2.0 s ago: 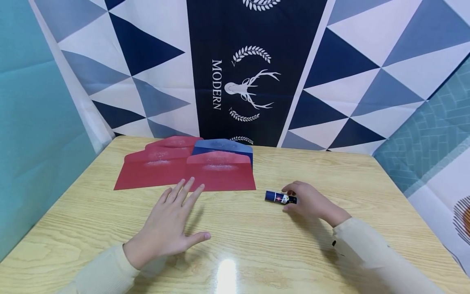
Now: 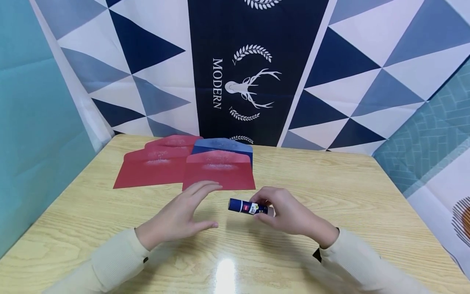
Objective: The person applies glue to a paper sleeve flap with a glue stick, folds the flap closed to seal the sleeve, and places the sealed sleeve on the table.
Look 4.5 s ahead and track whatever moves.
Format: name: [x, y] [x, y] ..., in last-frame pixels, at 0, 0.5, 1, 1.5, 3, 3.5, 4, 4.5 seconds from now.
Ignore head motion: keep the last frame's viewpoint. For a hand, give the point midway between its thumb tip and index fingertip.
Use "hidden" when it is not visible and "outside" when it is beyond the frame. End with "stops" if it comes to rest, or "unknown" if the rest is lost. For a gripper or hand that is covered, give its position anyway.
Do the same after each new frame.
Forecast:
blue and white glue stick: [251, 208] [246, 212] [246, 213] [246, 214] [247, 209] [246, 216] [245, 219] [244, 214]
dark blue glue stick cap: [235, 205] [227, 208] [227, 210] [226, 209] [226, 206] [225, 216] [223, 219] [223, 214]
left hand: [228, 206] [233, 208] [234, 210] [235, 210] [233, 208] [234, 221] [232, 221] [232, 215]
right hand: [261, 212] [254, 216] [253, 217] [252, 218] [252, 211] [251, 220] [249, 221] [250, 216]

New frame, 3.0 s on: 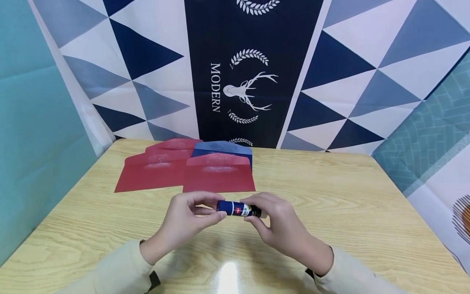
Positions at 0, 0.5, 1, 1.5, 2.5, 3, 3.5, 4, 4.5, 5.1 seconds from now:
blue and white glue stick: [245, 210] [244, 217] [243, 220] [242, 215] [244, 219] [241, 215] [241, 207] [245, 200] [253, 200] [258, 197]
dark blue glue stick cap: [225, 207] [223, 217] [221, 219] [221, 215] [222, 219] [219, 214] [215, 207] [205, 201] [171, 211] [142, 228]
left hand: [232, 209] [233, 222] [230, 222] [231, 216] [232, 222] [229, 215] [225, 206] [214, 199] [184, 212] [150, 230]
right hand: [250, 212] [249, 220] [247, 222] [248, 217] [250, 222] [247, 219] [246, 208] [254, 200] [261, 200] [268, 199]

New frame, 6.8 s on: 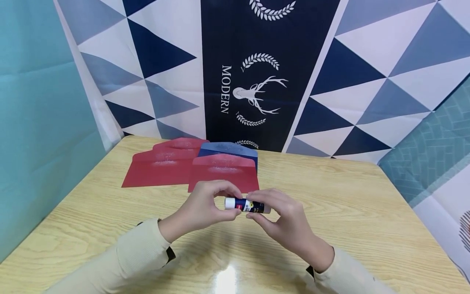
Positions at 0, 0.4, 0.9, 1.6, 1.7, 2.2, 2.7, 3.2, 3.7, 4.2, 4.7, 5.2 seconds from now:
blue and white glue stick: [248, 206] [245, 201] [245, 202] [244, 212] [244, 212] [242, 214] [242, 216] [243, 216] [241, 207] [239, 213] [241, 224] [235, 205]
left hand: [248, 205] [244, 201] [244, 201] [254, 213] [254, 214] [252, 216] [250, 218] [250, 220] [250, 210] [248, 215] [249, 224] [245, 207]
right hand: [254, 207] [266, 201] [266, 204] [257, 210] [256, 211] [254, 214] [258, 216] [259, 215] [258, 202] [258, 211] [261, 218] [256, 201]

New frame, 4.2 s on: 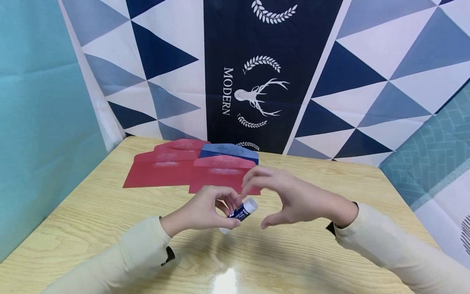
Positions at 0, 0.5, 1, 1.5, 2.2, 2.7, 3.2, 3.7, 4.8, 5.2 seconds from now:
blue and white glue stick: [240, 214] [241, 226] [236, 206] [234, 203] [238, 211] [235, 204] [235, 218] stops
left hand: [248, 216] [250, 225] [246, 209] [242, 205] [246, 214] [245, 206] [243, 219] stops
right hand: [259, 213] [262, 219] [257, 202] [250, 200] [254, 207] [255, 200] [252, 214] stops

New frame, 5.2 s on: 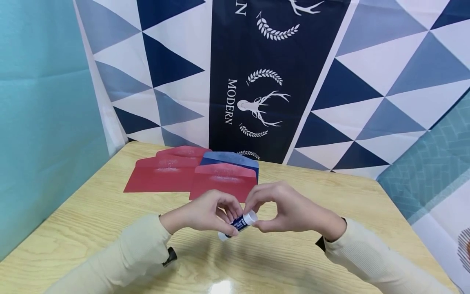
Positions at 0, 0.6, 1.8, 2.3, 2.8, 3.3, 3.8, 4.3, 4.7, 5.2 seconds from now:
blue and white glue stick: [239, 224] [237, 212] [238, 219] [238, 214] [242, 215] [242, 213] [245, 209] [249, 201] [250, 199] [262, 196]
left hand: [247, 225] [245, 217] [247, 223] [248, 218] [251, 216] [251, 218] [253, 214] [254, 210] [257, 207] [243, 187]
right hand: [257, 219] [255, 209] [258, 215] [255, 206] [259, 208] [258, 205] [263, 198] [266, 189] [260, 196] [270, 194]

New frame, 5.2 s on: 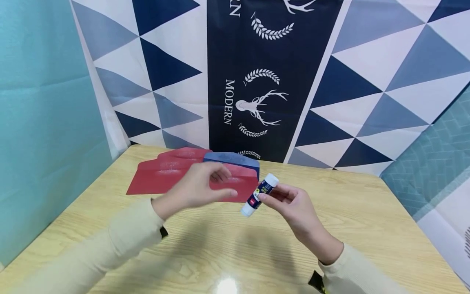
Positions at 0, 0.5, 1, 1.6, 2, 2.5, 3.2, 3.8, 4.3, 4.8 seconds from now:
blue and white glue stick: [260, 195] [276, 182] [274, 181] [268, 187] [269, 187] [274, 190] [263, 202] [247, 210] [234, 211] [231, 212]
red paper envelope: [232, 183] [232, 183] [226, 184] [225, 184] [230, 191] [245, 224] [242, 233] stops
left hand: [241, 187] [207, 166] [207, 170] [208, 168] [210, 172] [219, 199] [218, 212] stops
right hand: [268, 193] [284, 179] [282, 177] [276, 183] [277, 183] [281, 186] [268, 198] [253, 209] [238, 211] [235, 215]

